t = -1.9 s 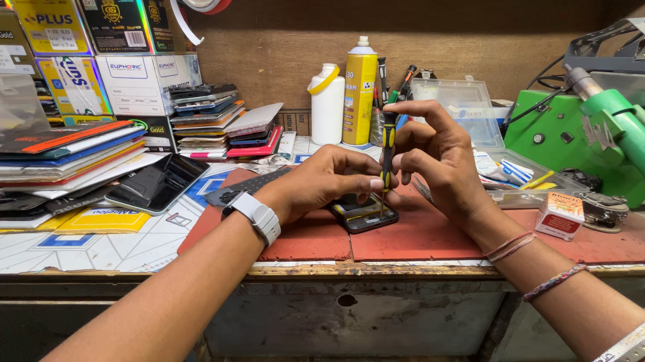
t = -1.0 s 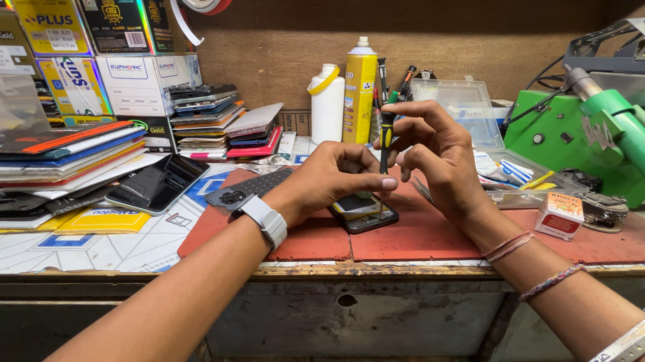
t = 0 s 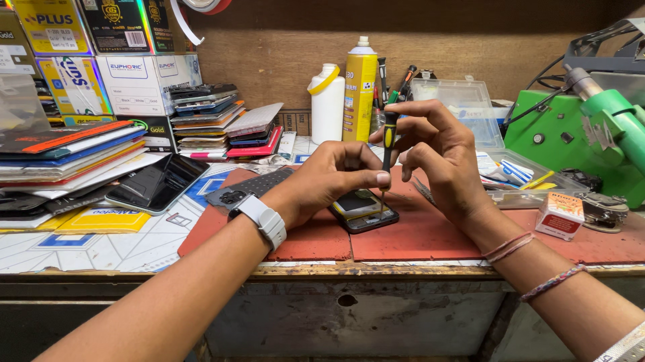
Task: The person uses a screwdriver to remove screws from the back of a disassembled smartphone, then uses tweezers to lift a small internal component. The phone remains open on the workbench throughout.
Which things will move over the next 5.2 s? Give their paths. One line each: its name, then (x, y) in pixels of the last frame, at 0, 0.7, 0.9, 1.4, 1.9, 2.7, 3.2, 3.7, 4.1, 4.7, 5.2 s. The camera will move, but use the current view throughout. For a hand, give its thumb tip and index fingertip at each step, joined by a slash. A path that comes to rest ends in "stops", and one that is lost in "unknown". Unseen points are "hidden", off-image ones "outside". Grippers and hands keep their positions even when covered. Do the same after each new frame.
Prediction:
left hand: (388, 180)/(381, 181) (391, 176)/(385, 178) (384, 172)/(398, 171) (379, 173)/(392, 171) (379, 174)/(389, 173) (385, 178)/(380, 172) (393, 182)/(385, 174) (395, 177)/(386, 175) (389, 180)/(383, 175) (382, 176)/(390, 164) (385, 175)/(395, 171)

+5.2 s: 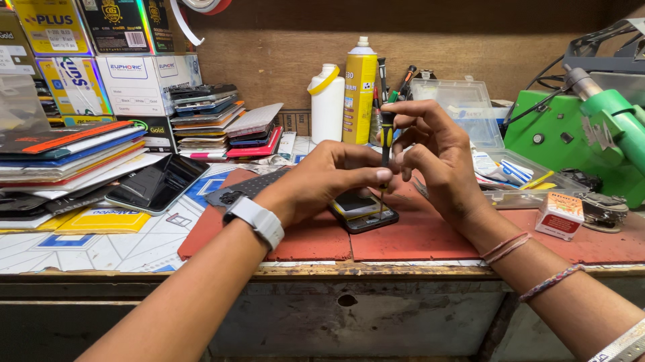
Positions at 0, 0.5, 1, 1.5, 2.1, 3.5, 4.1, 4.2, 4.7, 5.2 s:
left hand: (386, 175)/(396, 171) (385, 174)/(388, 171) (383, 173)/(391, 171) (390, 176)/(387, 177) (388, 176)/(373, 171) (351, 192)/(350, 183) stops
right hand: (412, 156)/(389, 113) (408, 157)/(389, 113) (411, 158)/(390, 112) (404, 161)/(385, 115) (392, 159)/(379, 112) (401, 148)/(393, 107) (399, 147)/(392, 107) (399, 148)/(392, 108) (382, 150)/(383, 108) (381, 153)/(382, 107)

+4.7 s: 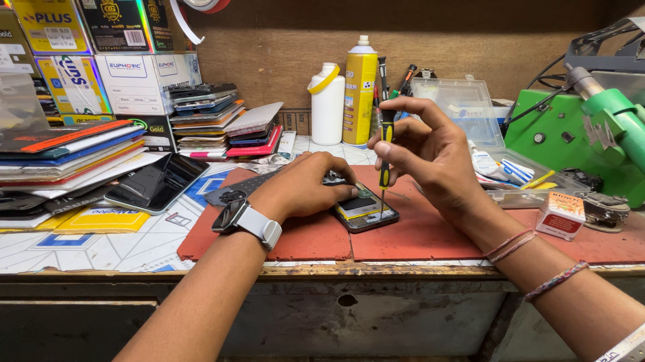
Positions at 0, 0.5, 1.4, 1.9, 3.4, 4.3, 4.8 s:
black and yellow screwdriver: (385, 161) (385, 161) (416, 126) (416, 125) (406, 119) (417, 126) (393, 159)
left hand: (352, 194)/(350, 185) (352, 194)/(350, 185) (371, 167)/(381, 164) (371, 166)/(381, 164) (353, 132)/(364, 132) (356, 164)/(351, 179) (362, 173)/(359, 171)
right hand: (381, 149)/(383, 107) (381, 152)/(382, 106) (424, 115)/(444, 92) (425, 117)/(446, 92) (429, 120)/(448, 96) (428, 118)/(445, 94) (391, 144)/(398, 105)

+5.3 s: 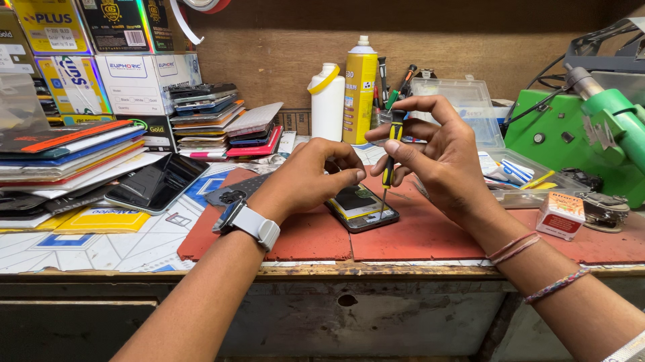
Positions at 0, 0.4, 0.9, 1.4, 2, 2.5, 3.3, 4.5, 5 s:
left hand: (362, 175)/(359, 176) (361, 177)/(357, 178) (360, 176)/(357, 179) (360, 177)/(356, 178) (360, 177)/(356, 178) (361, 177)/(357, 175) (373, 186)/(377, 182) (390, 175)/(387, 176) (376, 175)/(383, 175)
right hand: (388, 145)/(395, 109) (383, 150)/(389, 108) (391, 148)/(387, 109) (397, 147)/(390, 110) (398, 145)/(393, 110) (400, 145)/(395, 110) (400, 141)/(394, 111) (418, 145)/(387, 117) (414, 141)/(379, 114)

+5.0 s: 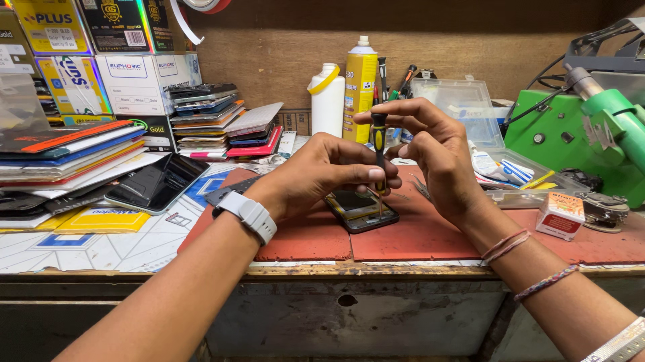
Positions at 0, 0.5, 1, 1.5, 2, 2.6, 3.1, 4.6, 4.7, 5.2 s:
black and yellow screwdriver: (380, 159) (379, 158) (380, 159) (401, 131) (390, 143) hidden hidden hidden hidden hidden
opened smartphone with exposed battery: (356, 203) (356, 203) (356, 203) (356, 203) (356, 203) (351, 196) (345, 182) (346, 121) (346, 121) (341, 122)
left hand: (376, 174)/(383, 175) (380, 178)/(385, 177) (392, 183)/(379, 177) (373, 180)/(374, 181) (345, 180)/(332, 162) (332, 179)/(324, 163) (320, 153)/(318, 145) (327, 117)/(336, 109) (327, 118)/(336, 109) (331, 117)/(341, 115)
right hand: (413, 141)/(378, 113) (412, 144)/(376, 115) (404, 148)/(378, 114) (412, 123)/(422, 88) (395, 156)/(392, 129) (347, 221)/(386, 202) (353, 223)/(374, 173) (393, 170)/(376, 117) (392, 171)/(375, 118) (382, 177)/(372, 123)

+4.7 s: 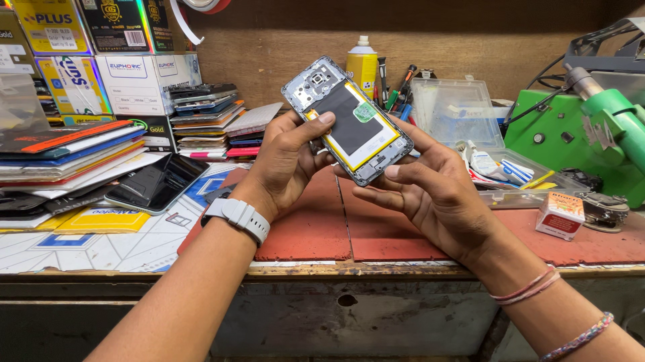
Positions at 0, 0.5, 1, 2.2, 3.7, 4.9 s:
black and yellow screwdriver: hidden hidden (397, 179) (418, 185) (365, 176) (360, 175)
opened smartphone with exposed battery: (347, 120) (341, 120) (328, 147) (327, 131) (314, 120) (312, 121)
left hand: (327, 116)/(336, 107) (331, 116)/(342, 114) (329, 139)/(330, 141) (338, 147)/(310, 108) (334, 151)/(331, 132) (337, 134)/(346, 129)
right hand: (392, 170)/(375, 116) (382, 176)/(373, 122) (405, 185)/(407, 169) (409, 189)/(415, 173) (366, 176)/(370, 176) (363, 170)/(364, 192)

